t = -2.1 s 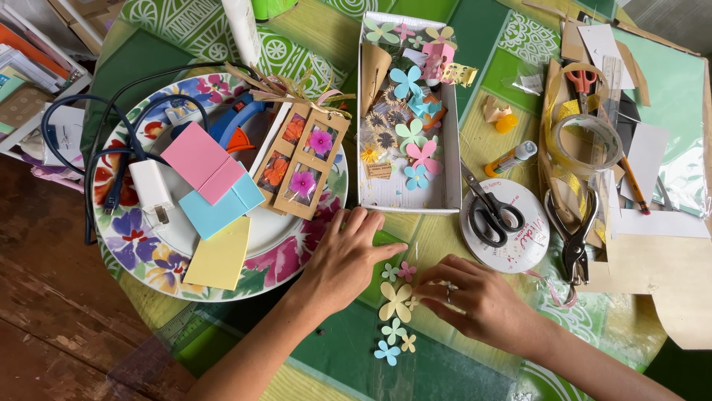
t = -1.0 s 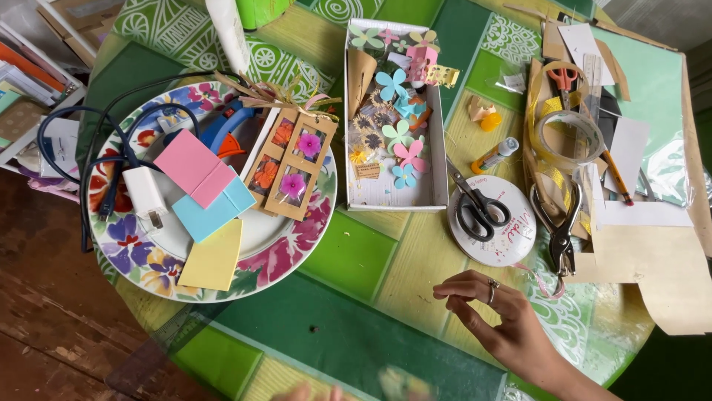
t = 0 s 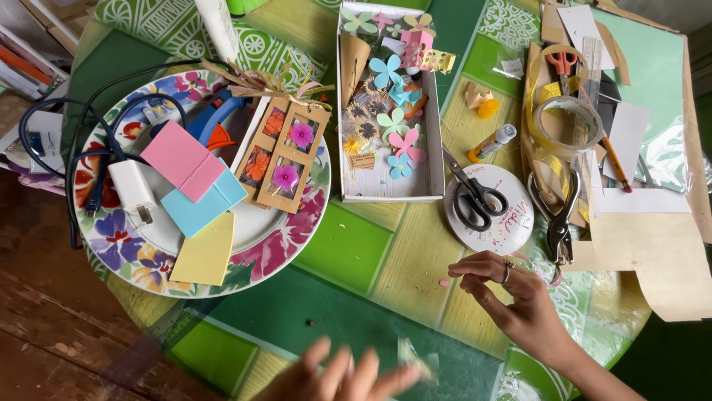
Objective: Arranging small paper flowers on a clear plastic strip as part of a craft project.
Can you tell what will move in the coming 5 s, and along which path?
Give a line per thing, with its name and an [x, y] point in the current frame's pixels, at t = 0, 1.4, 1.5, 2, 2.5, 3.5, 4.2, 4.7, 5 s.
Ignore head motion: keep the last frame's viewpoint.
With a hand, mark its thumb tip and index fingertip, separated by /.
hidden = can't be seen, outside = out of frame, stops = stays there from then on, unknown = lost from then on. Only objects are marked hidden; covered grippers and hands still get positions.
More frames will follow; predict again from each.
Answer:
small pale green paper flower: hidden hidden hidden hidden hidden [407, 139] [422, 141] [411, 127] [411, 127]
large green paper flower: [392, 124] [392, 124] [392, 124] [392, 124] [392, 124] [392, 124] [392, 124] [392, 124] [373, 136]
right hand: [466, 284]/[448, 273] [444, 244]/[427, 226] [444, 239]/[427, 224] [438, 172]/[406, 172] [396, 138]/[371, 137] [426, 153]/[421, 140] [439, 148]/[429, 133] [447, 123]/[402, 114] [433, 129]/[387, 125]

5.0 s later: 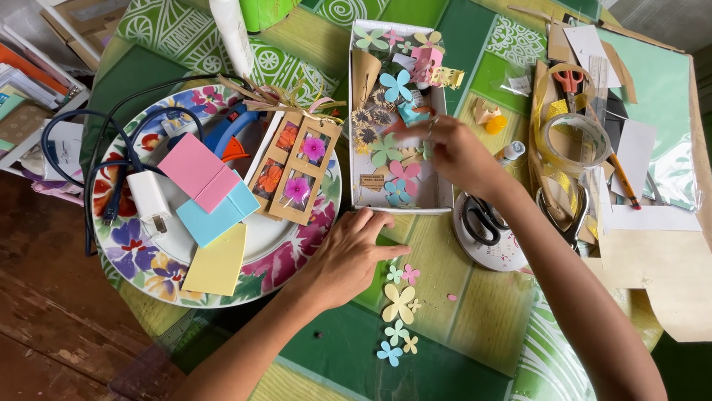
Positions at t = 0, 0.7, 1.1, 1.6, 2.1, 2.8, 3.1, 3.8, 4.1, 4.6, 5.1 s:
pink paper flower: [405, 176] [405, 176] [405, 176] [405, 176] [405, 176] [405, 176] [405, 176] [410, 163] [409, 158] stops
small blue paper flower: [396, 193] [396, 193] [396, 193] [396, 193] [396, 193] [396, 193] [396, 193] [403, 178] stops
sheet of dried flower stickers: [373, 118] [379, 109] [378, 119] [381, 100] [377, 114] stops
yellow perforated paper piece: [447, 77] [447, 77] [440, 75] [446, 73] [449, 81] [453, 92] stops
right hand: [445, 145]/[399, 141] [462, 120]/[434, 112] [459, 120]/[425, 110] [437, 119]/[421, 114] [451, 118]/[415, 107] [434, 157]/[421, 160] [406, 183]/[408, 154] [408, 175]/[412, 167] [412, 178]/[410, 163] [405, 174]/[402, 169] [404, 183]/[413, 174]

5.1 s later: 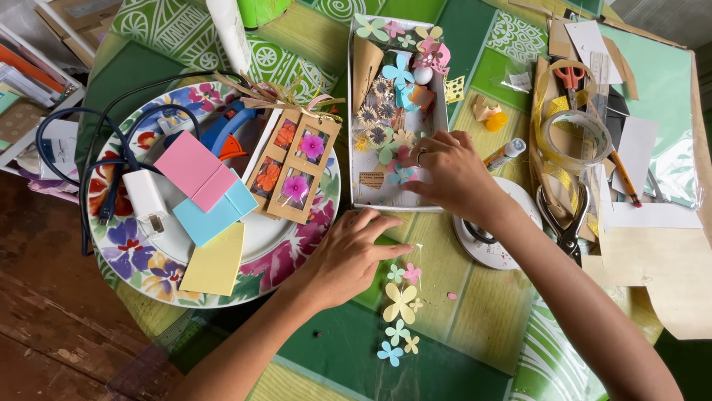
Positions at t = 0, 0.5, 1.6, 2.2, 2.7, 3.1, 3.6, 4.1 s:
left hand: [366, 249]/[402, 253] [364, 248]/[404, 253] [365, 249]/[409, 250] [364, 247]/[407, 239] [366, 247]/[403, 240] [368, 248]/[403, 239] [375, 249]/[403, 243] [400, 240]/[396, 257]
right hand: [405, 181]/[414, 173] [404, 185]/[404, 167] [411, 176]/[395, 156] [444, 245]/[423, 224] [434, 249]/[414, 231] [430, 251]/[415, 230] [425, 255]/[407, 230] [419, 256]/[412, 232]

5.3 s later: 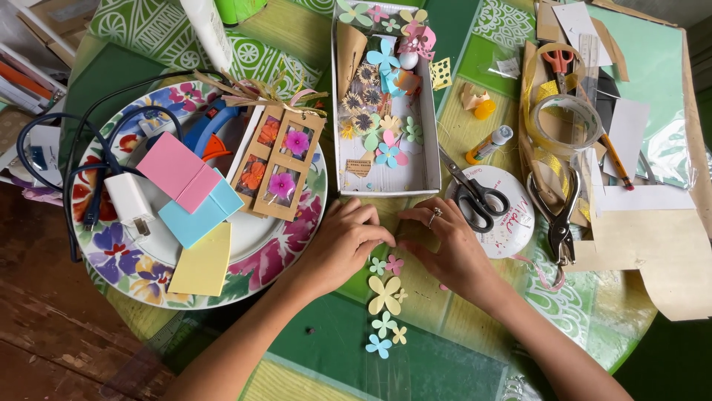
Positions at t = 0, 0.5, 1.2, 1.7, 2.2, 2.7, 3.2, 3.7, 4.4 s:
small pale green paper flower: [412, 129] [412, 129] [412, 129] [412, 129] [412, 129] [401, 146] [396, 213] [394, 345] [395, 350]
left hand: [383, 239]/[386, 246] [379, 240]/[388, 250] [382, 241]/[394, 249] [383, 239]/[396, 247] [382, 239]/[397, 248] [382, 241]/[397, 248] [382, 241]/[397, 248] [375, 237]/[405, 238] [373, 237]/[406, 240]
right hand: [404, 245]/[399, 215] [407, 239]/[401, 217] [427, 210]/[410, 207] [413, 130]/[380, 126] [416, 123]/[387, 125] [419, 144]/[417, 143] [433, 216]/[423, 208] [416, 399]/[407, 354] [413, 376]/[408, 363]

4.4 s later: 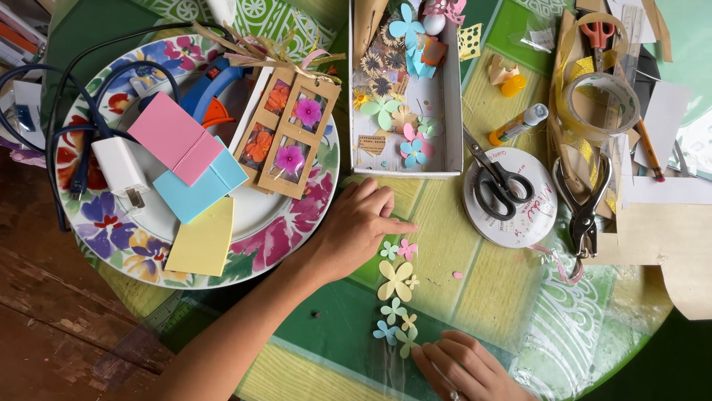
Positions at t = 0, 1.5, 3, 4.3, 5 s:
small pale green paper flower: [407, 341] [409, 350] [454, 347] [438, 347] [400, 351]
right hand: [420, 364]/[416, 351] [419, 362]/[414, 355] [452, 383]/[455, 363] [450, 352]/[443, 353] [411, 359]/[443, 355]

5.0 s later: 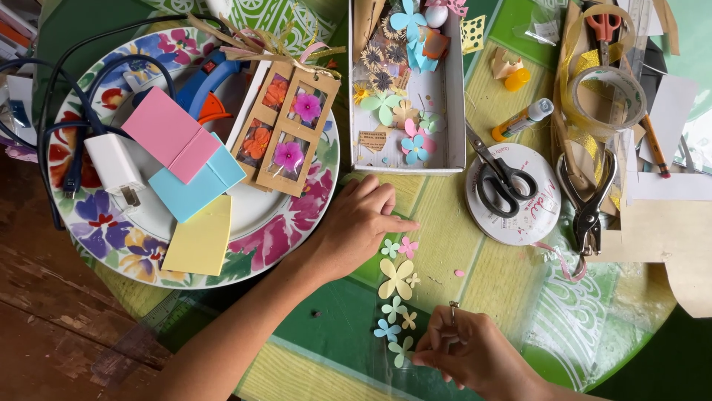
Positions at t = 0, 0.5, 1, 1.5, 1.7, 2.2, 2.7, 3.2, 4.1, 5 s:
right hand: [412, 358]/[445, 354] [411, 352]/[425, 350] [409, 354]/[423, 346] [406, 349]/[416, 343] [403, 352]/[416, 343] [419, 346]/[428, 342] [434, 356]/[419, 348] [420, 375]/[405, 358] [427, 362]/[410, 341] [466, 136]/[447, 133]

